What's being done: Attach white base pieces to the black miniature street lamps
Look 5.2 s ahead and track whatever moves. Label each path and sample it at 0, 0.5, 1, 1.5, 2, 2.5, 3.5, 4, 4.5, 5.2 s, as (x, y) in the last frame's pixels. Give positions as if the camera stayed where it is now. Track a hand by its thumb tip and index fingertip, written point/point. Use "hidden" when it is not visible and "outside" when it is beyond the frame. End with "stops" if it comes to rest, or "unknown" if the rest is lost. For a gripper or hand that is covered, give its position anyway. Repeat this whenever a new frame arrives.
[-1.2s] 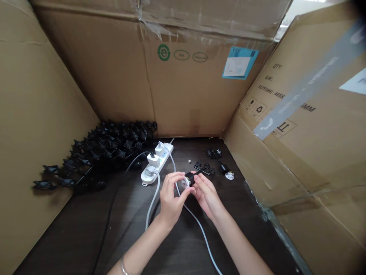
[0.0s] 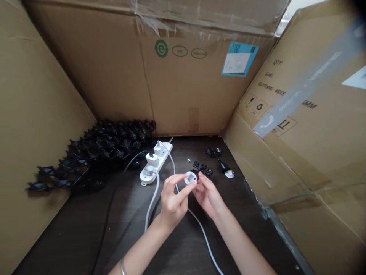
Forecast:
black three-headed miniature street lamp: (197, 172) (203, 168) (204, 169) (199, 169) (202, 171) (200, 169) (199, 171) (197, 171) stops
round white base piece: (190, 179) (191, 182) (191, 181) (190, 181) (201, 188) (202, 190) (200, 188) (198, 189) (197, 191) (197, 193)
left hand: (183, 188)/(197, 183) (187, 187)/(191, 179) (189, 186)/(189, 176) (190, 186)/(187, 176) (193, 195)/(199, 191) (195, 197)/(200, 195) (192, 191)/(201, 187) (197, 192)/(192, 170) (198, 197)/(200, 176) (199, 192)/(202, 180)
right hand: (198, 172)/(195, 171) (200, 175)/(198, 166) (200, 176)/(201, 166) (198, 180)/(196, 168) (203, 173)/(196, 166) (202, 174)/(197, 166) (200, 175)/(196, 166) (199, 175)/(195, 168) (197, 176)/(194, 170) (196, 179)/(191, 170)

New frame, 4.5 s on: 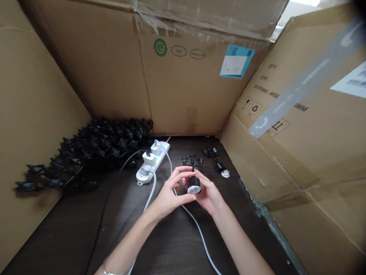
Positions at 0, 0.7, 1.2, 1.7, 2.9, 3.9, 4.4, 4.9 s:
black three-headed miniature street lamp: (193, 171) (192, 170) (192, 171) (193, 172) (191, 166) stops
round white base piece: (194, 190) (194, 192) (193, 191) (193, 188) (191, 185) (191, 183) stops
left hand: (195, 196)/(197, 176) (196, 191)/(199, 179) (195, 189)/(197, 179) (193, 187)/(197, 175) (189, 183)/(194, 172) (185, 182)/(194, 171) stops
right hand: (194, 176)/(191, 169) (193, 179)/(189, 170) (193, 175)/(188, 171) (194, 174)/(188, 171) (193, 190)/(194, 174) (195, 185)/(193, 172) (193, 184)/(190, 169) (191, 185)/(191, 172)

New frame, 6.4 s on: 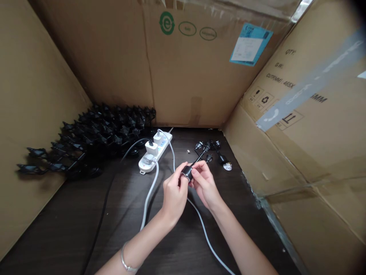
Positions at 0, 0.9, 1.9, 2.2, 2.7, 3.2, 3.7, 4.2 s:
black three-headed miniature street lamp: (196, 160) (199, 159) (197, 160) (195, 161) (194, 159) (193, 154) stops
round white base piece: (185, 177) (188, 174) (188, 174) (191, 173) (186, 171) (191, 169) stops
left hand: (182, 175)/(187, 163) (186, 174)/(183, 158) (185, 173)/(183, 159) stops
right hand: (194, 169)/(195, 169) (196, 167)/(198, 166) (196, 168)/(198, 167) (198, 166)/(197, 166) (192, 171)/(191, 162) (194, 171)/(193, 155) stops

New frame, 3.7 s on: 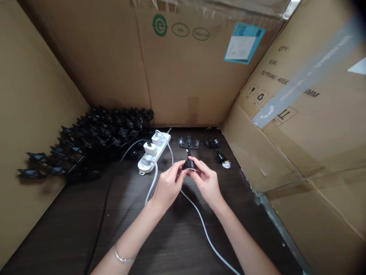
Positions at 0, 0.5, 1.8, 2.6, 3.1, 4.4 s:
left hand: (184, 171)/(185, 163) (185, 170)/(186, 161) (183, 171)/(185, 161) (184, 171)/(186, 157) (186, 173)/(187, 160) (181, 172)/(183, 155)

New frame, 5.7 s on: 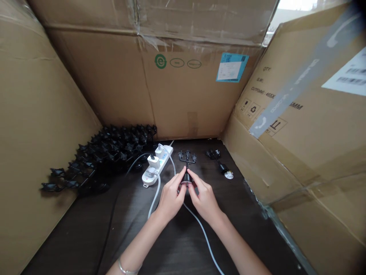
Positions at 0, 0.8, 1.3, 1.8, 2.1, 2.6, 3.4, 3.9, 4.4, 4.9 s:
black three-headed miniature street lamp: (188, 165) (186, 165) (186, 166) (187, 168) (188, 170) (189, 172) (190, 169) (188, 165) stops
left hand: (184, 183)/(186, 167) (184, 182)/(188, 171) (185, 182)/(187, 172) (184, 179)/(189, 171) (186, 181)/(191, 174) (187, 180)/(190, 176) (189, 184)/(188, 170) stops
right hand: (191, 184)/(186, 169) (193, 183)/(187, 171) (193, 183)/(187, 171) (192, 182)/(188, 170) (192, 184)/(186, 181) (193, 184)/(187, 183) (198, 178)/(198, 169) (193, 181)/(191, 173) stops

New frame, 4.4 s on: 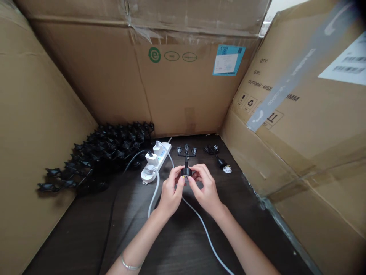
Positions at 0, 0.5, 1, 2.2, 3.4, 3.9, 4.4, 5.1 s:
black three-headed miniature street lamp: (186, 161) (185, 160) (187, 161) (185, 161) (191, 169) (188, 172) (191, 167) (185, 160)
left hand: (183, 177)/(184, 168) (185, 178)/(185, 168) (186, 179)/(185, 164) (185, 177)/(187, 166) (186, 174)/(187, 169) (179, 169)/(185, 167) (183, 172)/(185, 168) (186, 177)/(186, 165)

